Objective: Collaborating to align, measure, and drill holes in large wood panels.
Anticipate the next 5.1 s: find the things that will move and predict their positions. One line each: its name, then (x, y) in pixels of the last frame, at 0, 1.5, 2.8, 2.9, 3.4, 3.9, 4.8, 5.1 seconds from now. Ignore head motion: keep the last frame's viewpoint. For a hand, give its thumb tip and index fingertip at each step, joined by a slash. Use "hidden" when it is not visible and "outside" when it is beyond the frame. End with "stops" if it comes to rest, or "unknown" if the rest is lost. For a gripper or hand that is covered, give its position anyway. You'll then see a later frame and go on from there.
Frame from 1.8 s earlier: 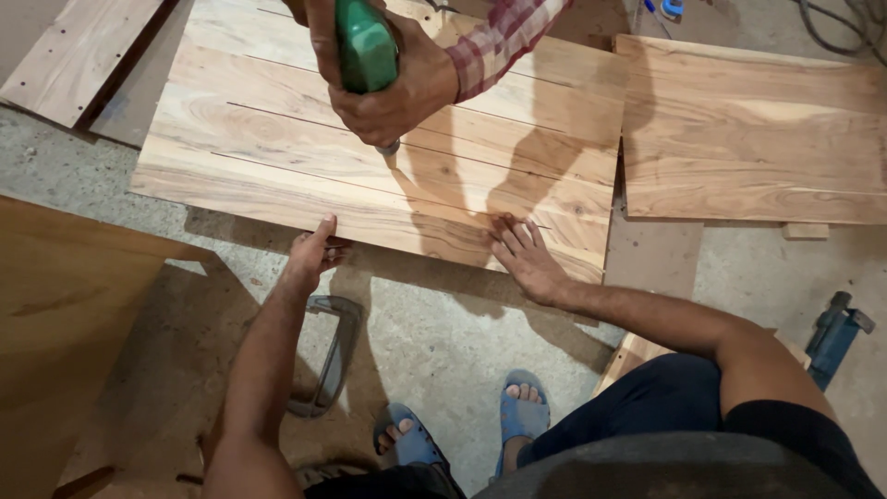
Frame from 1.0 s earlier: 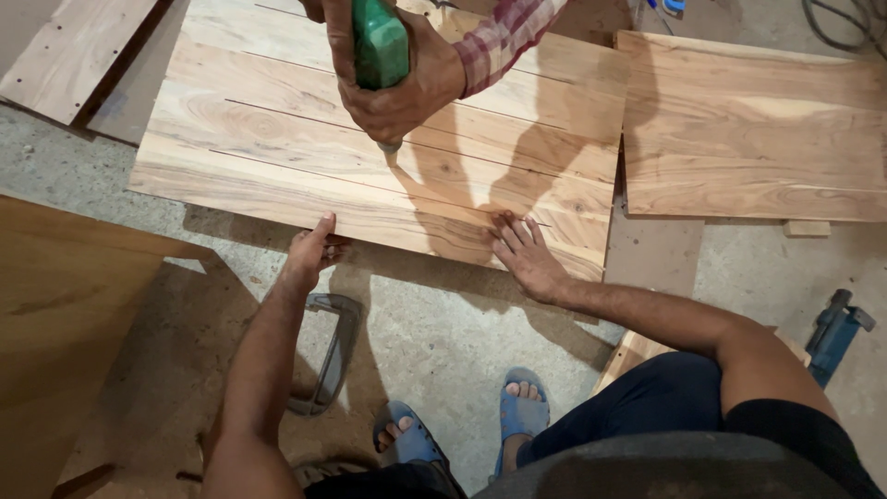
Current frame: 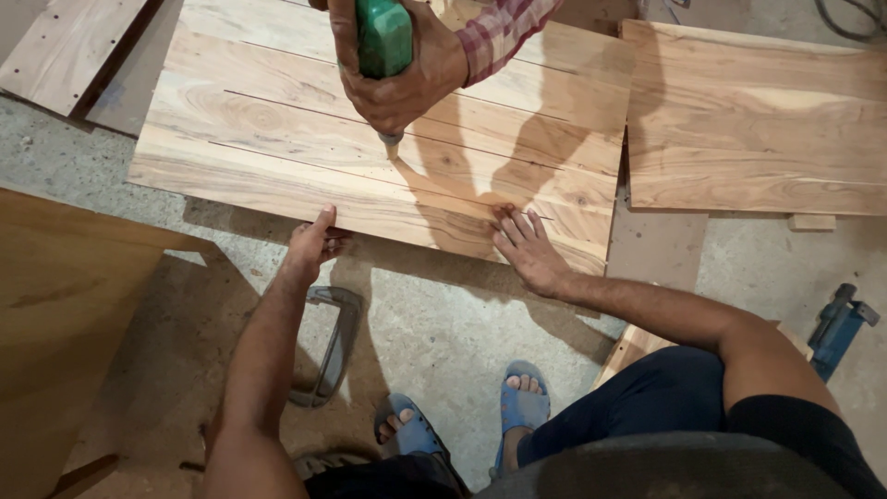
left hand: (330, 207)/(342, 223) (328, 207)/(341, 223) (337, 209)/(347, 223) (336, 208)/(346, 223) (336, 208)/(345, 226) (338, 208)/(346, 221) (344, 218)/(349, 225) (343, 216)/(352, 222)
right hand: (524, 266)/(489, 223) (517, 256)/(488, 220) (539, 274)/(525, 221) (545, 278)/(535, 229) (548, 276)/(533, 222) (552, 276)/(533, 222) (587, 298)/(559, 246) (582, 285)/(556, 243)

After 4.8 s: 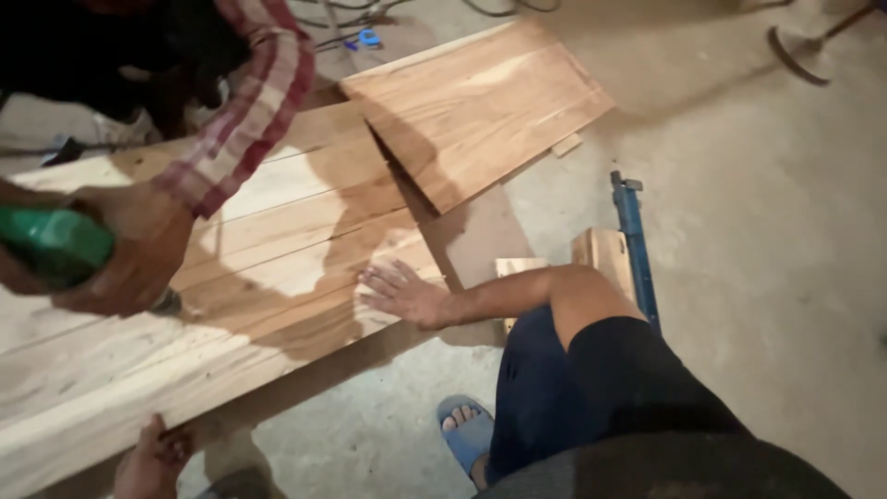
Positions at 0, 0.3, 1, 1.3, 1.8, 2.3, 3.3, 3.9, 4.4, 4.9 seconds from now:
left hand: (150, 418)/(165, 418) (148, 417)/(167, 413) (138, 432)/(159, 433) (135, 428)/(158, 432) (138, 426)/(159, 430) (134, 430)/(157, 435) (129, 431)/(155, 435) (125, 434)/(150, 438) stops
right hand: (415, 315)/(361, 294) (405, 308)/(356, 294) (388, 321)/(343, 304) (391, 316)/(343, 301) (391, 314)/(345, 300) (389, 315)/(342, 304) (379, 315)/(340, 303) (375, 316)/(335, 307) stops

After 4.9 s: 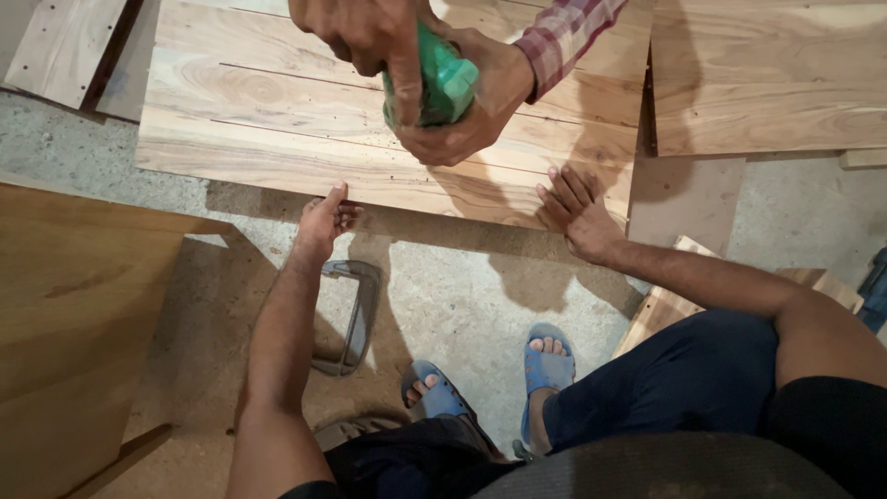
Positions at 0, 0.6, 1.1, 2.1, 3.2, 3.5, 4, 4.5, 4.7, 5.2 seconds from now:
left hand: (341, 184)/(350, 197) (341, 184)/(352, 197) (341, 183)/(352, 198) (342, 185)/(351, 199) (278, 186)/(286, 194) (261, 206)/(264, 205) (266, 200)/(262, 191) (277, 179)/(290, 181) (301, 185)/(305, 180) (309, 185)/(296, 186)
right hand: (561, 219)/(539, 187) (566, 222)/(539, 187) (568, 232)/(539, 189) (568, 232)/(540, 187) (559, 234)/(537, 188) (561, 233)/(536, 182) (564, 230)/(539, 181) (561, 228)/(539, 184) (563, 234)/(536, 203) (539, 270)/(506, 254)

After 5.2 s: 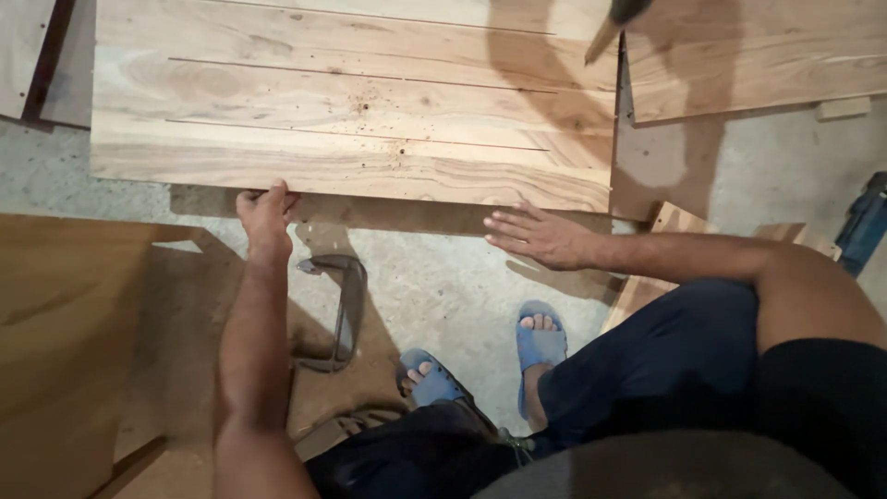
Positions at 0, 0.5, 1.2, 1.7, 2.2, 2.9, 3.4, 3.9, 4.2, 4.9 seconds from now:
right hand: (522, 251)/(487, 237) (524, 258)/(491, 239) (530, 262)/(497, 250) stops

